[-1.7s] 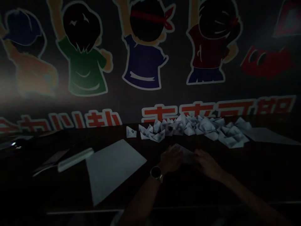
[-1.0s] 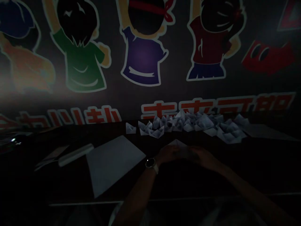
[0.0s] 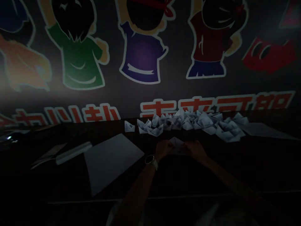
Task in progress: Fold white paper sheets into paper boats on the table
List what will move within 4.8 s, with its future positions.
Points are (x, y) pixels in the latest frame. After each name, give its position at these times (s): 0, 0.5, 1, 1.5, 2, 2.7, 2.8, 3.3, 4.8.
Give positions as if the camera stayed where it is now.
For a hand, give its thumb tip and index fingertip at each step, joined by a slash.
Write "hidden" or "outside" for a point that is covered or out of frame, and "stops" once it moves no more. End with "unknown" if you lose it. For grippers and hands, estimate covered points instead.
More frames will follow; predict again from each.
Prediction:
left hand: (173, 147)/(171, 147) (173, 148)/(172, 147) (174, 148)/(172, 148) (174, 148)/(172, 147) (183, 157)/(183, 149) (163, 156)/(160, 152) (166, 150)/(162, 147) (171, 150)/(174, 151) (181, 154)/(180, 146)
right hand: (185, 147)/(183, 148) (185, 147)/(183, 146) (182, 164)/(179, 150) (186, 160)/(191, 148) (181, 159)/(177, 150) (182, 160)/(178, 149) (181, 159)/(178, 150) (183, 150)/(181, 150) (185, 143)/(185, 143)

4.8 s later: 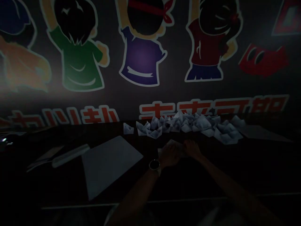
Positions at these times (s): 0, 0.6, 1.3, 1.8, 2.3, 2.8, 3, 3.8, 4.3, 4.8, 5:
folded white paper: (175, 146) (176, 149) (176, 149) (181, 174) (188, 152) (180, 150) (179, 149) (175, 148) stops
left hand: (180, 156)/(179, 148) (175, 164)/(172, 152) (169, 165)/(165, 152) (172, 207)/(172, 189) (174, 150)/(176, 139) (179, 159)/(177, 148) (177, 159)/(177, 149) (175, 157)/(176, 155) (176, 157)/(177, 156) (173, 151)/(172, 152) (173, 150)/(171, 151)
right hand: (184, 145)/(184, 145) (189, 144)/(187, 140) (189, 159)/(190, 147) (189, 195)/(182, 167) (189, 149)/(186, 143) (188, 143)/(189, 135) (186, 153)/(182, 144) (182, 159)/(178, 152) (182, 159)/(178, 151) (183, 152)/(182, 153) (184, 149)/(183, 150)

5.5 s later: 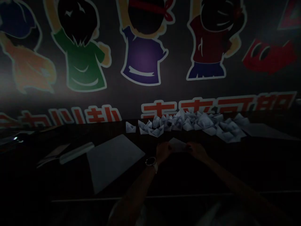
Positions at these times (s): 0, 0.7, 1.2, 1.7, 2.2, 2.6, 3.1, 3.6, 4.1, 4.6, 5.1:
left hand: (174, 149)/(172, 149) (174, 149)/(172, 149) (182, 151)/(183, 148) (180, 163)/(176, 151) (165, 155)/(163, 150) (175, 152)/(176, 150) (171, 150)/(170, 150) (170, 150)/(170, 150) (170, 150)/(169, 150) (181, 161)/(179, 152) (170, 163)/(171, 154)
right hand: (186, 148)/(186, 148) (179, 160)/(176, 149) (189, 162)/(186, 148) (191, 161)/(187, 149) (189, 160)/(186, 149) (188, 155)/(185, 149) (182, 148)/(183, 148) (183, 147)/(183, 148) (180, 161)/(176, 154) (181, 163)/(175, 154) (183, 163)/(176, 154)

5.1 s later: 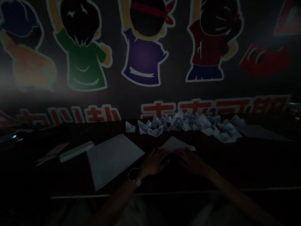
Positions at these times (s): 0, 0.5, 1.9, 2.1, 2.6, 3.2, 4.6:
left hand: (168, 162)/(169, 154) (167, 150)/(165, 148) (167, 150)/(164, 150) (165, 149)/(164, 149) (163, 150)/(163, 146) (165, 151)/(165, 149) (171, 151)/(171, 151)
right hand: (181, 162)/(174, 153) (177, 149)/(178, 147) (176, 164)/(174, 154) (173, 165)/(169, 153) (165, 163)/(163, 153) (168, 160)/(166, 156) (183, 152)/(181, 151)

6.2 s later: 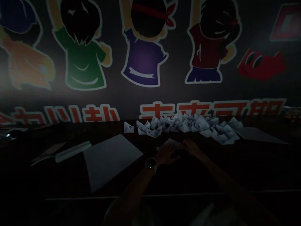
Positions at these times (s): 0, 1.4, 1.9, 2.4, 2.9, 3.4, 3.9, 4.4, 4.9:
folded white paper: (173, 145) (172, 144) (179, 141) (177, 139) (164, 157) (171, 164) (171, 167) (172, 172) (169, 170)
left hand: (179, 157)/(177, 147) (168, 148)/(161, 143) (171, 148)/(171, 146) (174, 148)/(178, 158) (171, 142)/(172, 147) (170, 145)/(171, 149) (169, 146)/(171, 148) (166, 144)/(167, 149) (166, 144)/(164, 148)
right hand: (183, 144)/(184, 144) (182, 151)/(186, 145) (182, 146)/(183, 140) (191, 133)/(188, 135) (173, 138)/(168, 141) (172, 144)/(169, 145) (172, 146)/(169, 141) (171, 151)/(166, 148) (165, 152)/(163, 146)

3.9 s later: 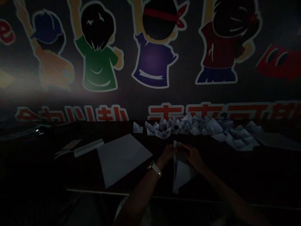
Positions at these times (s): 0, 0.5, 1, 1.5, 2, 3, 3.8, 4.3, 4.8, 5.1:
folded white paper: (182, 171) (182, 176) (180, 174) (178, 172) (177, 170) (178, 171) (181, 178) (192, 153) (187, 133) (175, 146)
left hand: (179, 149)/(181, 151) (177, 147)/(178, 152) (176, 147)/(175, 151) (174, 145)/(174, 149) (174, 143)/(175, 148) (179, 146)/(176, 145) (179, 145)/(178, 150) (180, 149)/(182, 146) (182, 151)/(181, 143) (173, 140)/(171, 138)
right hand: (182, 150)/(179, 144) (182, 155)/(177, 151) (176, 155)/(173, 149) (176, 166)/(174, 146) (178, 157)/(173, 148) (181, 147)/(178, 146) (180, 148)/(178, 151) (183, 148)/(181, 153) (182, 146)/(182, 152) (174, 162)/(176, 167)

